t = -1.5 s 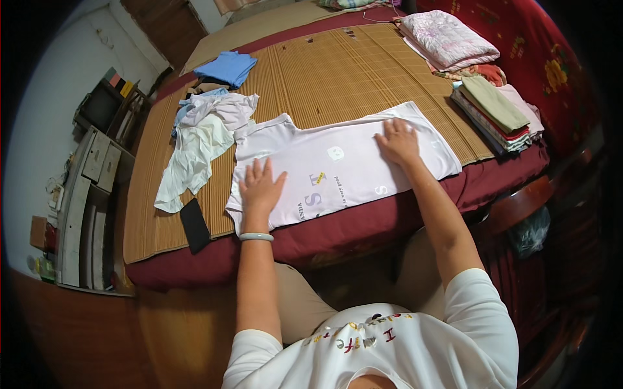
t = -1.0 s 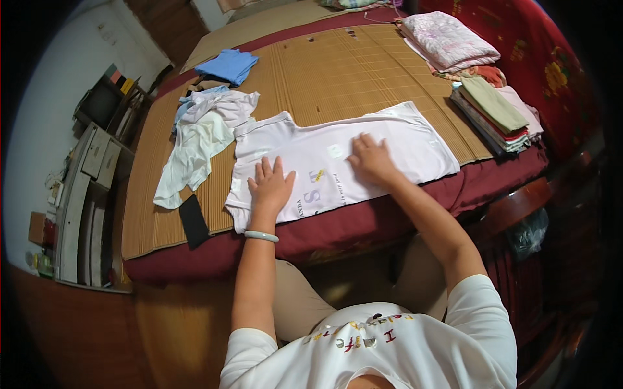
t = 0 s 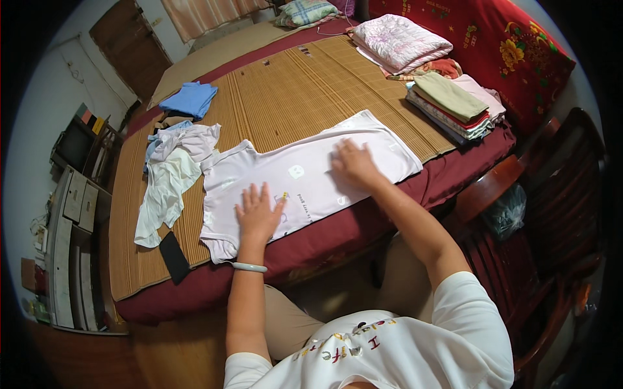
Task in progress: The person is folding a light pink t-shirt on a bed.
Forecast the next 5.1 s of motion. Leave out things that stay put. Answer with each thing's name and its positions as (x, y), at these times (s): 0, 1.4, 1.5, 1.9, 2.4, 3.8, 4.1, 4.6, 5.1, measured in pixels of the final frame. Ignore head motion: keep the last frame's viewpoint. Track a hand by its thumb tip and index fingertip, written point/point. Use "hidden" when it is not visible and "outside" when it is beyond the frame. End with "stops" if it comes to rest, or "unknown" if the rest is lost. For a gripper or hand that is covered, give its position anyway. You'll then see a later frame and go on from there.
left hand: (281, 203)/(261, 186) (272, 201)/(252, 185) (269, 200)/(247, 186) (277, 201)/(253, 187) (303, 213)/(286, 192) (287, 204)/(266, 186) (288, 208)/(271, 186) (270, 202)/(246, 188) (288, 213)/(268, 190)
right hand: (334, 165)/(336, 150) (313, 169)/(316, 149) (329, 157)/(337, 139) (333, 153)/(343, 138) (282, 170)/(286, 152) (318, 171)/(321, 152) (311, 179)/(313, 158) (358, 151)/(370, 137) (326, 187)/(329, 164)

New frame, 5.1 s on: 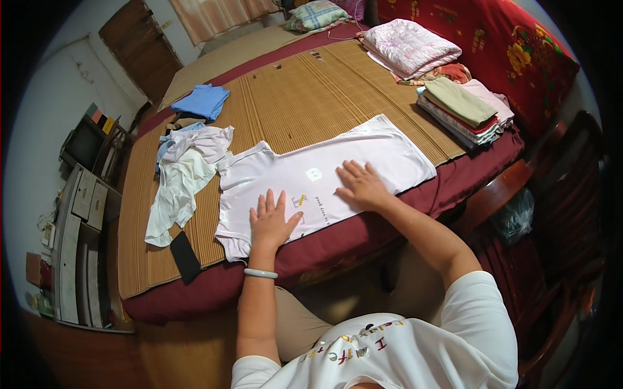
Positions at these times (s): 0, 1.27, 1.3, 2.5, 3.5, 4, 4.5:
left hand: (300, 216)/(281, 193) (277, 201)/(256, 185) (274, 200)/(252, 186) (271, 207)/(247, 195) (271, 206)/(245, 194) (303, 209)/(287, 187) (265, 198)/(244, 186)
right hand: (338, 191)/(341, 169) (361, 148)/(371, 134) (367, 147)/(377, 133) (373, 152)/(382, 139) (373, 156)/(384, 140) (303, 202)/(295, 183) (361, 148)/(371, 134)

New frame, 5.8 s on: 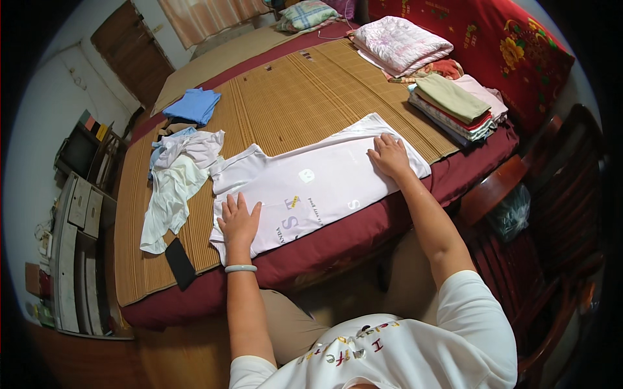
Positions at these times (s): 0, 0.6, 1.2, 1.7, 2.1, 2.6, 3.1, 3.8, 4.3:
left hand: (262, 206)/(239, 194) (300, 214)/(286, 191) (269, 206)/(248, 193) (306, 216)/(298, 194) (262, 212)/(244, 197) (272, 210)/(255, 195) (294, 219)/(286, 197) (264, 212)/(247, 197) (298, 219)/(287, 196)
right hand: (368, 152)/(376, 138) (311, 198)/(308, 177) (357, 156)/(367, 142) (303, 205)/(299, 187) (352, 161)/(359, 147) (331, 169)/(339, 152) (302, 200)/(297, 183) (350, 161)/(361, 143) (306, 203)/(300, 183)

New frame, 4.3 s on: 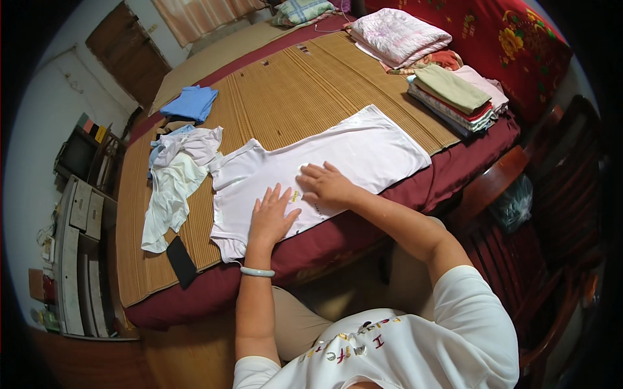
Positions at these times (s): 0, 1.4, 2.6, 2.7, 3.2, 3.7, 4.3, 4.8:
left hand: (298, 213)/(287, 190) (264, 204)/(246, 189) (258, 204)/(235, 193) (268, 206)/(246, 192) (248, 217)/(232, 214) (265, 207)/(249, 192) (294, 200)/(285, 182) (300, 203)/(287, 182)
right hand: (306, 197)/(300, 177) (360, 144)/(364, 133) (320, 156)/(322, 140) (297, 180)/(294, 162) (322, 155)/(323, 139) (288, 251)/(274, 231) (310, 237)/(304, 216) (327, 210)/(328, 188)

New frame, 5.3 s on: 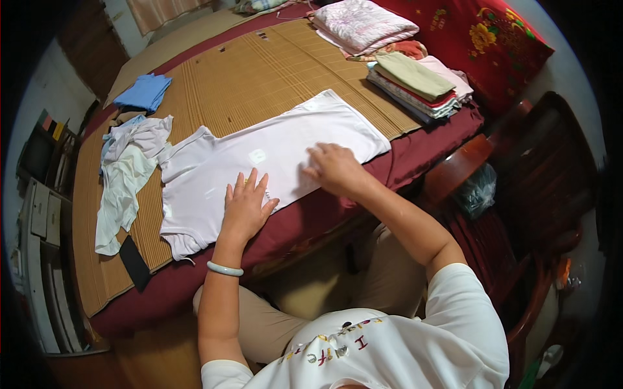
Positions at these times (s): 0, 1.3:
left hand: (273, 201)/(262, 176) (239, 231)/(228, 214)
right hand: (304, 174)/(311, 161) (373, 129)/(381, 133)

